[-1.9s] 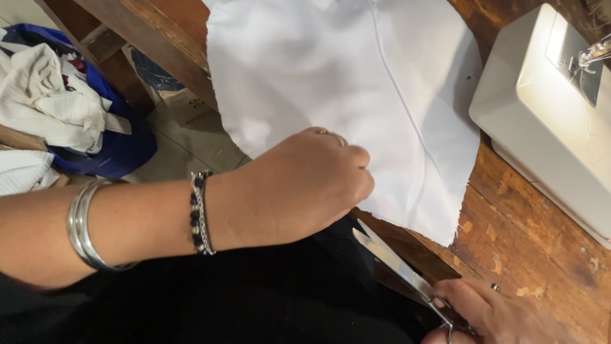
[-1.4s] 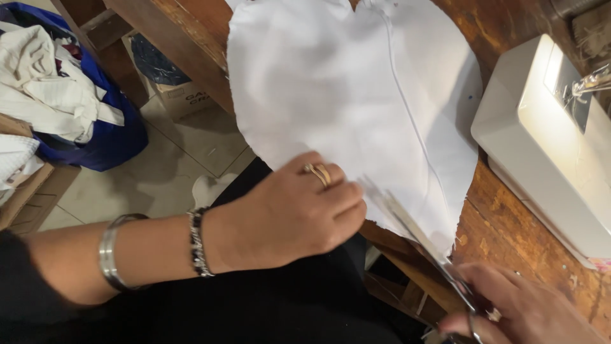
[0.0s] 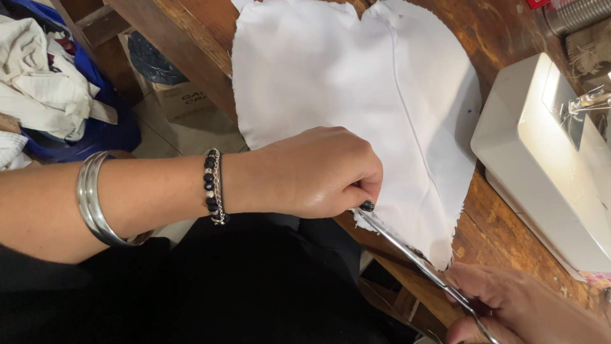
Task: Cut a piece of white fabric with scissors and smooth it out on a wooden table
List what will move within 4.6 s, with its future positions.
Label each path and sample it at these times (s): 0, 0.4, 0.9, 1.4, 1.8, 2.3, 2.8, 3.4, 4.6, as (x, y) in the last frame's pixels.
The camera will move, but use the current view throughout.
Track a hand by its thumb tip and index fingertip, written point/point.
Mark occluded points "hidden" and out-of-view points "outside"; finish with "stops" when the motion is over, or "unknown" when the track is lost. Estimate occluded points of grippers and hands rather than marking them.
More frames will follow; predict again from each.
metal scissors: (432, 272) (431, 270) (434, 270) (434, 272) (357, 221) (362, 188) (371, 167) (380, 171) (431, 261)
white heart-shaped fabric piece: (363, 110) (362, 110) (363, 109) (364, 115) (372, 126) (368, 113) (358, 123) (356, 125) (348, 137)
left hand: (363, 189)/(354, 209) (362, 187)/(357, 206) (364, 188)/(358, 207) (362, 200)/(361, 210) (325, 228)/(334, 227) (356, 227)/(330, 234) (338, 220)/(339, 219) (338, 219)/(336, 219) (342, 234)/(330, 237)
right hand: (434, 328)/(418, 292) (440, 326)/(442, 305) (439, 324)/(456, 313) (472, 323)/(464, 316) (360, 236)/(372, 207) (369, 215)/(386, 222) (364, 197)/(387, 216) (365, 214)/(391, 217) (435, 314)/(484, 298)

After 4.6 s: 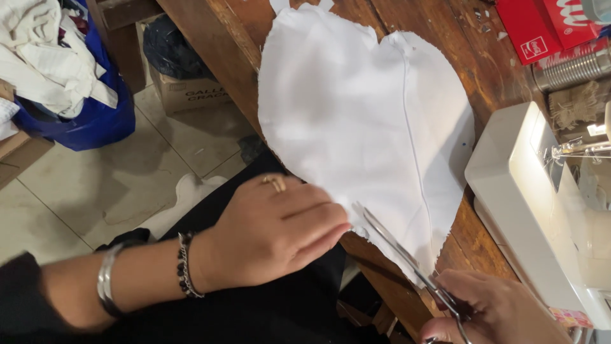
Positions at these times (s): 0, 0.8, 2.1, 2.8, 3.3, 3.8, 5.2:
metal scissors: (420, 273) (414, 275) (409, 256) (410, 258) (411, 254) (414, 258) (408, 255)
white heart-shaped fabric piece: (370, 132) (373, 125) (368, 122) (356, 115) (351, 116) stops
left hand: (352, 223)/(340, 224) (351, 189)/(320, 201) (322, 180)/(330, 195) (334, 182)/(330, 196) (306, 176)/(300, 199) (306, 174)/(296, 196) (299, 181)/(298, 197)
right hand: (421, 324)/(467, 314) (412, 333)/(448, 310) (427, 302)/(456, 302) (421, 295)/(453, 299) (423, 292)/(451, 298) (424, 300)/(457, 304) (428, 293)/(456, 295)

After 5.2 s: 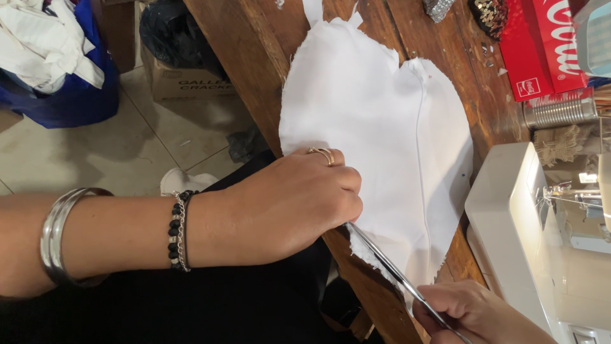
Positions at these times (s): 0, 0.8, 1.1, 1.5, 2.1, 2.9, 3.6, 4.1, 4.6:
metal scissors: (409, 287) (408, 284) (406, 284) (410, 281) (470, 209) (418, 170) (418, 170) (418, 172) (418, 175)
white heart-shaped fabric piece: (379, 149) (378, 150) (380, 149) (380, 149) (378, 151) (384, 154) (403, 166) (403, 169) (414, 176)
left hand: (317, 209)/(316, 227) (355, 245)/(333, 241) (343, 235)/(329, 247) (339, 237)/(340, 239) (342, 231)/(325, 234) (340, 229)/(340, 234) (369, 226)/(369, 215) (328, 213)/(326, 233) (368, 210)/(344, 226)
right hand: (424, 326)/(452, 331) (415, 325)/(449, 329) (413, 330)/(446, 328) (413, 326)/(447, 330) (479, 263)/(485, 269) (364, 233)/(356, 221) (378, 224)/(367, 216) (439, 214)/(434, 186) (441, 209)/(426, 184)

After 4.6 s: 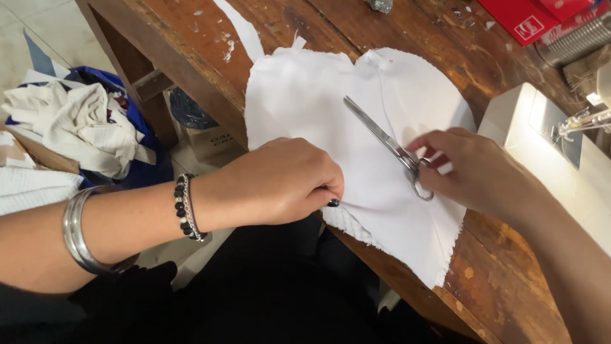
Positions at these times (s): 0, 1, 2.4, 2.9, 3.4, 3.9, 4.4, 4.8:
metal scissors: (397, 151) (425, 290) (417, 275) (427, 271) (413, 270) (426, 269) (417, 263) (419, 263)
white heart-shaped fabric piece: (363, 151) (349, 146) (344, 140) stops
left hand: (332, 191)/(316, 210) (329, 198)/(306, 211) (331, 197)/(294, 202) (295, 199)/(295, 209) (296, 197)/(288, 202) (293, 197)/(287, 203) (291, 201)/(287, 204) (294, 202)/(287, 203)
right hand: (423, 175)/(407, 156) (440, 343)/(445, 312) (430, 321)/(411, 287) (443, 323)/(429, 285) (424, 331)/(433, 303) (449, 317)/(465, 308) (429, 307)/(464, 301) (432, 303)/(468, 301)

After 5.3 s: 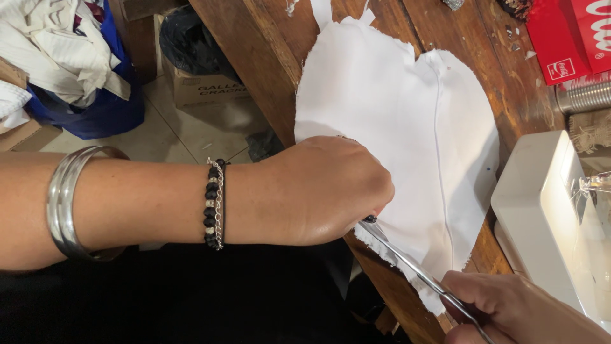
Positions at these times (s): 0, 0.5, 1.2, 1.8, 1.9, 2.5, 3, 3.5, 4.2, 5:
metal scissors: (430, 282) (428, 282) (428, 281) (425, 282) (429, 282) (438, 278) (442, 277) (430, 281) (427, 279) (421, 269)
left hand: (336, 200)/(332, 207) (329, 201)/(334, 201) (305, 197)/(308, 211) (331, 236)/(309, 217) (337, 237)/(319, 217) (345, 236)/(346, 221) (343, 238)/(363, 230) (338, 219)/(343, 223) (331, 222)/(353, 206) (331, 225)/(350, 199)
right hand: (436, 332)/(452, 325) (432, 322)/(459, 333) (435, 333)/(473, 328) (440, 338)/(467, 322) (441, 339)/(462, 329) (448, 338)/(463, 328) (443, 339)/(459, 328) (432, 337)/(454, 327) (435, 334)/(461, 328) (422, 318)/(457, 324)

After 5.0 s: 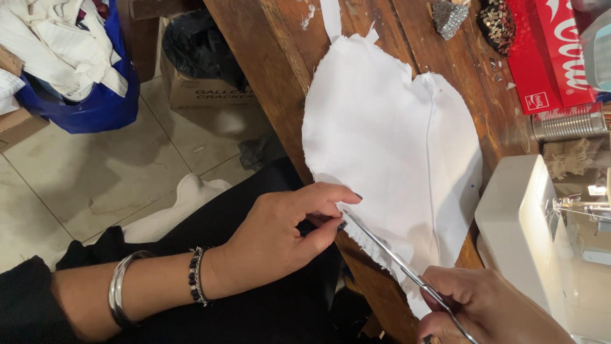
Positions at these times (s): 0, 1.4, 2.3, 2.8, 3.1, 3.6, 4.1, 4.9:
metal scissors: (412, 275) (388, 187) (396, 287) (400, 283) (400, 278) (400, 278) (409, 273) (407, 271)
white heart-shaped fabric piece: (393, 162) (399, 171) (405, 171) (401, 167) stops
left hand: (333, 226)/(353, 202) (332, 221)/(331, 219) (340, 193)/(314, 207) (344, 195)/(319, 213) (343, 194)/(321, 211) (354, 199)/(327, 212) (350, 192)/(322, 206) (344, 192)/(314, 211)
right hand: (412, 322)/(445, 329) (377, 216)/(389, 228) outside/(421, 327) (393, 341)/(433, 327) (395, 330)/(440, 324) (396, 329)/(440, 316) (406, 324)/(430, 328) (405, 322)/(440, 313)

